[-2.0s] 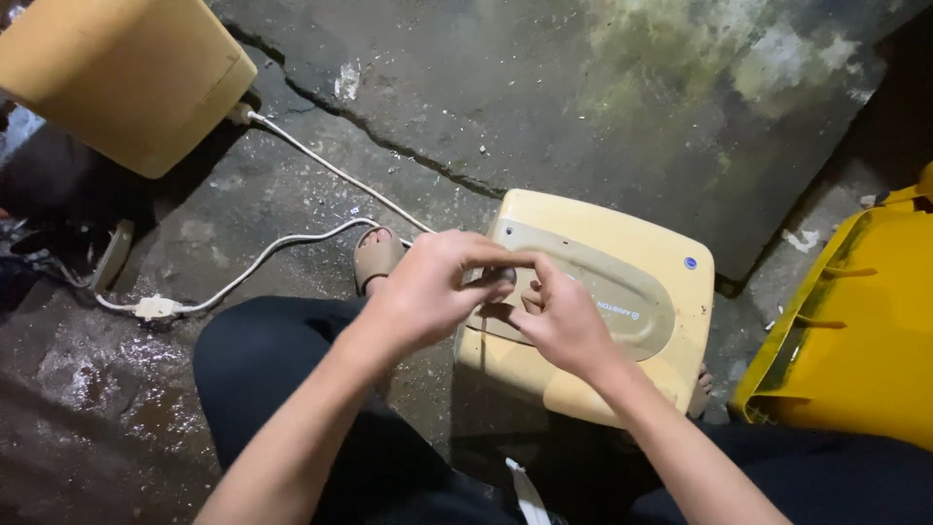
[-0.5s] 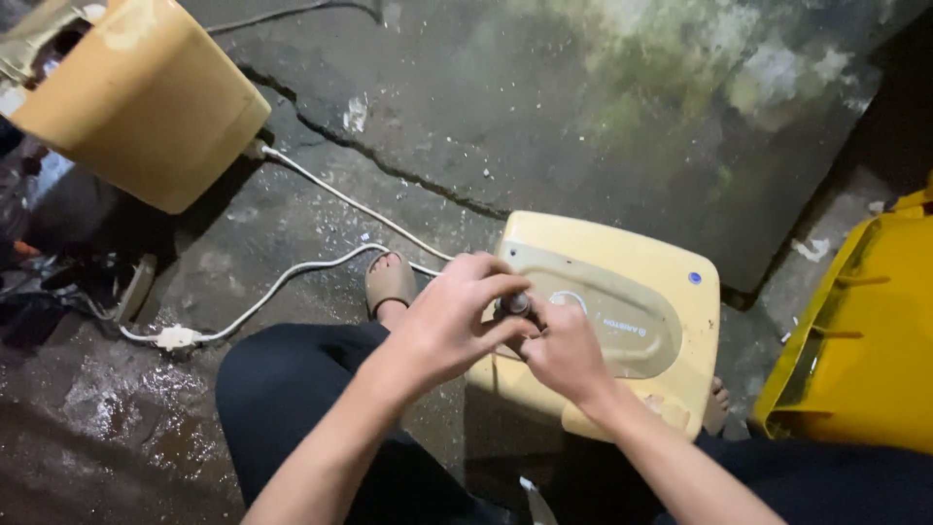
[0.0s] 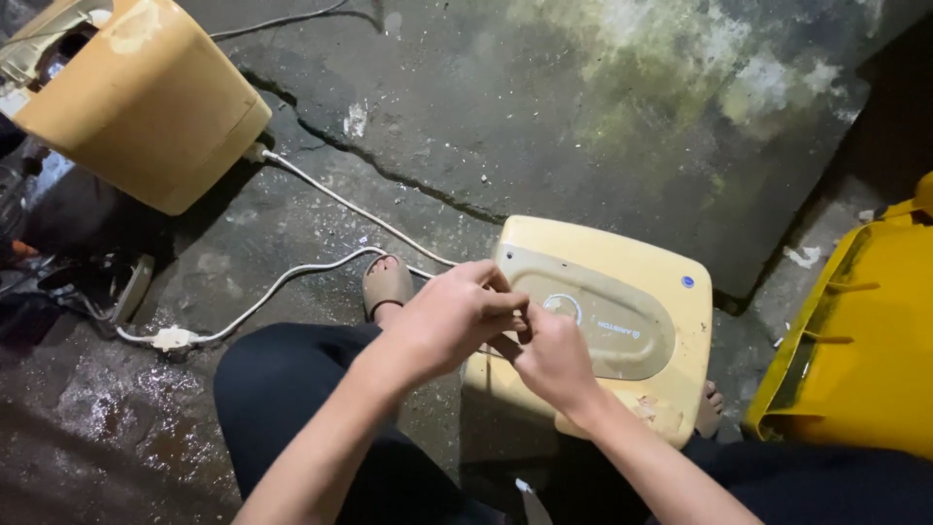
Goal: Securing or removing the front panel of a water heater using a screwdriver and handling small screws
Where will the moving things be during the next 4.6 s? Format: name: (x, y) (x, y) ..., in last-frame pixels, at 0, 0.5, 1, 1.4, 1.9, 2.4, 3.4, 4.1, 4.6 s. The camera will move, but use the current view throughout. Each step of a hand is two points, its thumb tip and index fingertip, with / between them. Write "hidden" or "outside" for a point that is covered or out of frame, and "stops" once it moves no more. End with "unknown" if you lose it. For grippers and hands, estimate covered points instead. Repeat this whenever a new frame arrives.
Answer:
screwdriver with dark handle and silver cap: (513, 316) (510, 325) (512, 334) (502, 336) (508, 333) (508, 310) (505, 310) (506, 327) (506, 326)
left hand: (517, 324)/(510, 319) (512, 329)/(540, 316) (513, 348)/(541, 323) (513, 353)/(539, 329) (493, 345)/(523, 359) (520, 326)/(522, 298) (516, 322)/(515, 297) (510, 310)/(510, 297) (513, 343)/(508, 338)
right hand: (490, 334)/(520, 339) (514, 342)/(508, 340) (487, 350)/(497, 344) (476, 353)/(515, 352) (493, 357)/(499, 348) (486, 331)/(517, 356) (500, 335)/(512, 335) (499, 333)/(512, 343) (499, 349)/(519, 347)

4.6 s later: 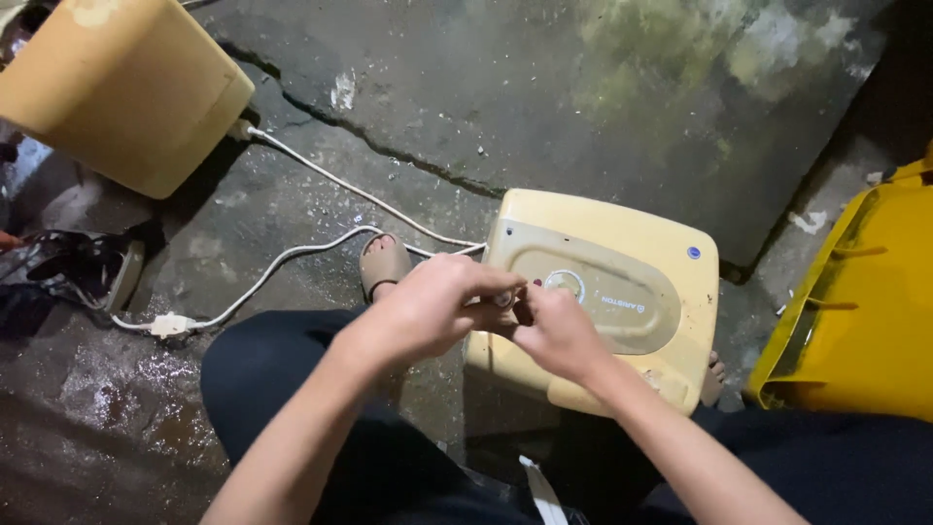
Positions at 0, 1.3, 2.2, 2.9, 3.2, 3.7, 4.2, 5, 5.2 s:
left hand: (511, 318)/(506, 314) (487, 304)/(516, 287) (499, 308)/(521, 291) (499, 307)/(525, 291) (502, 310)/(528, 292) (502, 313)/(529, 297) (505, 313)/(531, 295) (502, 316)/(527, 300) (502, 318)/(525, 302)
right hand: (497, 324)/(517, 321) (542, 233)/(535, 221) (491, 222)/(492, 198) (500, 226)/(506, 213) (504, 225)/(518, 215) (503, 209)/(513, 213) (505, 204)/(506, 211) (503, 230)/(504, 230) (501, 233)/(502, 225)

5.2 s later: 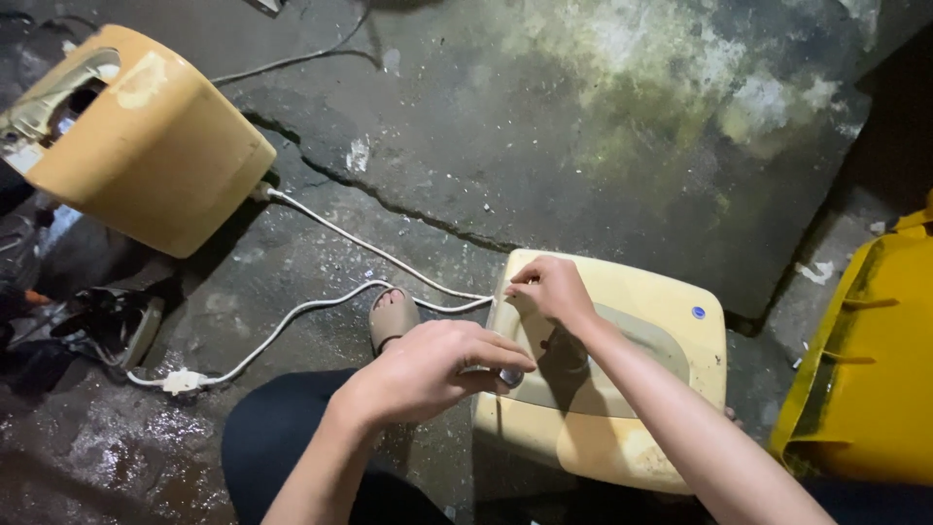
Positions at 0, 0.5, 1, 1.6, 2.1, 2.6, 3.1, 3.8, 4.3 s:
screwdriver with dark handle and silver cap: (510, 376) (510, 372) (512, 375) (511, 378) (511, 379) (500, 358) (529, 276) (524, 244) (511, 243)
left hand: (510, 390)/(532, 373) (507, 387)/(527, 375) (510, 391)/(536, 372) (509, 393)/(535, 373) (508, 394)/(534, 374) (505, 377)/(528, 351) (534, 288)/(554, 248) (524, 238)/(542, 207) (520, 242)/(537, 217)
right hand: (509, 292)/(509, 284) (504, 292)/(503, 285) (515, 284)/(512, 272) (509, 287)/(504, 268) (513, 295)/(506, 274) (505, 376)/(508, 365) (527, 323)/(519, 314) (509, 283)/(514, 282) (511, 284)/(518, 285)

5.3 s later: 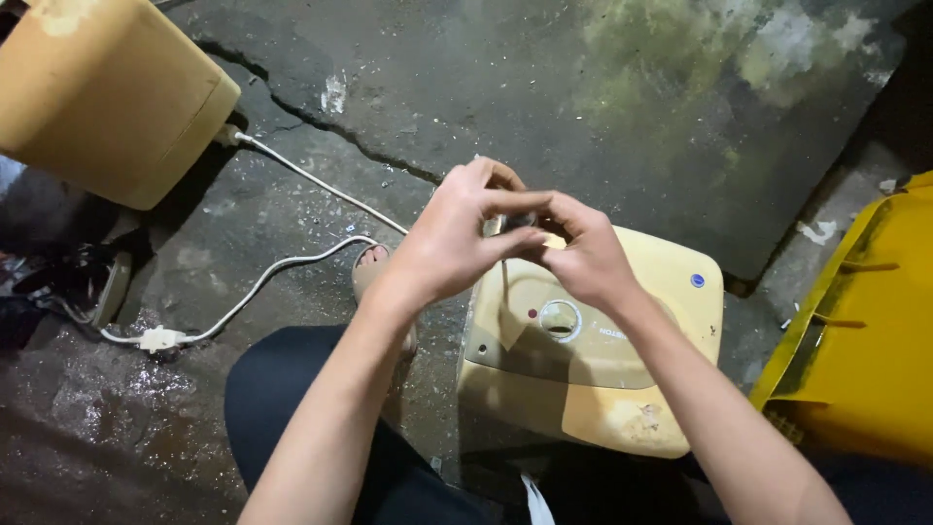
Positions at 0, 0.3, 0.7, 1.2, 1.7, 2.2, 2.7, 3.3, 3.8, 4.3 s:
left hand: (535, 238)/(547, 204) (539, 226)/(563, 201) (536, 220)/(555, 196) (542, 230)/(536, 199) (523, 223)/(540, 207) (534, 220)/(541, 200) (545, 232)/(557, 190) (553, 242)/(547, 191) (550, 229)/(538, 204) (549, 237)/(559, 210)
right hand: (519, 244)/(514, 213) (510, 258)/(509, 233) (506, 257)/(502, 224) (510, 240)/(519, 211) (497, 257)/(497, 212) (514, 243)/(525, 216) (522, 245)/(518, 223) (535, 243)/(515, 218) (519, 247)/(530, 225) (511, 250)/(518, 222)

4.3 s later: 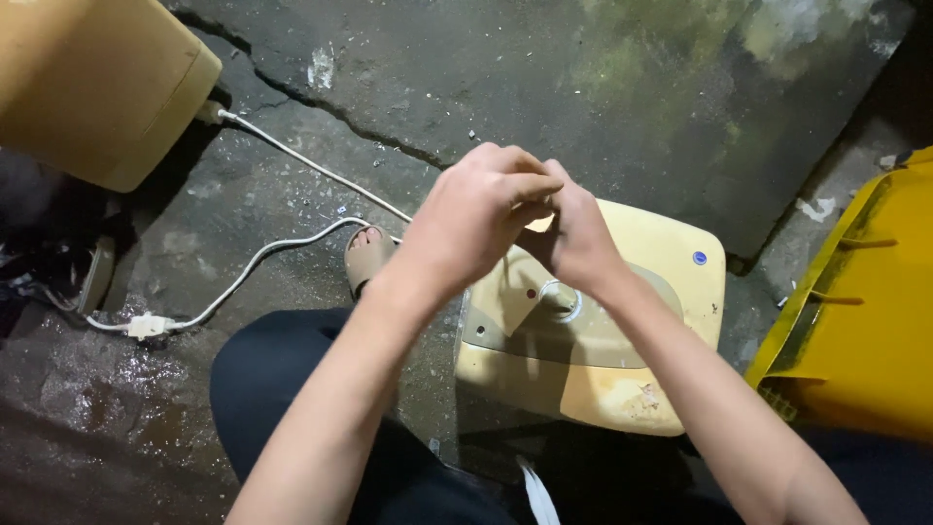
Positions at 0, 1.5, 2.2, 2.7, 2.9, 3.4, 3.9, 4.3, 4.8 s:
screwdriver with dark handle and silver cap: (531, 204) (517, 197) (542, 187) (524, 187) (519, 187) (515, 188) (522, 193) (519, 202) (529, 203)
left hand: (546, 208)/(557, 180) (534, 216)/(547, 183) (536, 196)/(521, 192) (541, 216)/(525, 169) (521, 207)/(525, 178) (524, 206)/(517, 173) (526, 204)/(526, 185) (512, 198)/(535, 186) (536, 210)/(577, 180)
right hand: (506, 224)/(514, 194) (501, 231)/(497, 196) (544, 222)/(519, 195) (516, 214)/(545, 201) (509, 216)/(518, 173) (501, 209)/(503, 180) (496, 224)/(515, 202) (501, 228)/(498, 204) (512, 238)/(497, 182)

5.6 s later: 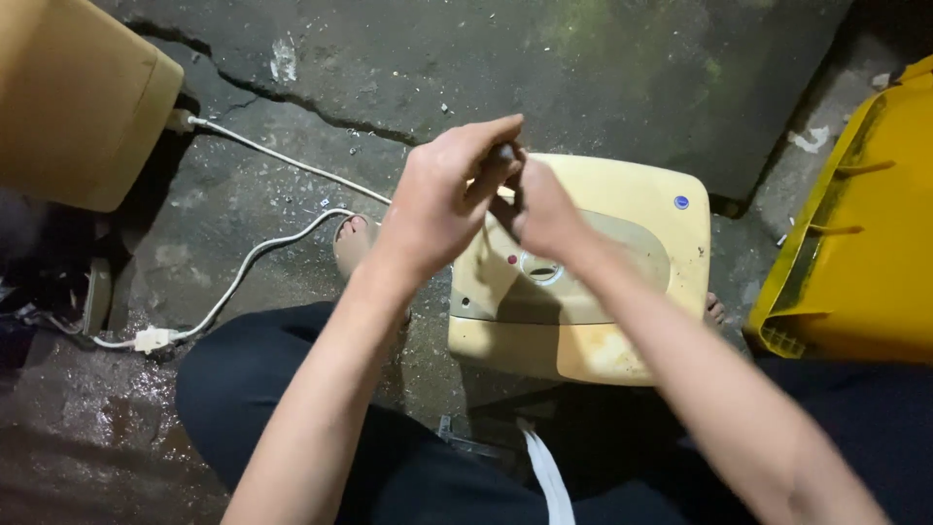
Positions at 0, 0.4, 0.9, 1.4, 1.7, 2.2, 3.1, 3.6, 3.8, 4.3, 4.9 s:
screwdriver with dark handle and silver cap: (501, 157) (486, 156) (515, 182) (490, 157) (492, 158) (482, 168) (480, 158) (499, 178) (501, 169) (475, 260) (477, 285)
left hand: (512, 159)/(526, 123) (503, 160)/(489, 132) (506, 186)/(528, 159) (510, 158)/(497, 134) (485, 151)/(502, 126) (484, 170)/(510, 150) (490, 164)/(486, 144) (500, 181)/(491, 161) (509, 171)/(494, 146) (476, 263)/(456, 240) (461, 295)/(494, 284)
right hand: (477, 201)/(480, 173) (470, 185)/(479, 164) (531, 201)/(482, 190) (474, 191)/(484, 190) (473, 181)/(495, 165) (476, 194)/(467, 165) (473, 196)/(486, 169) (514, 218)/(516, 223) (516, 220)/(518, 226) (489, 292)/(491, 292) (476, 297)/(495, 300)

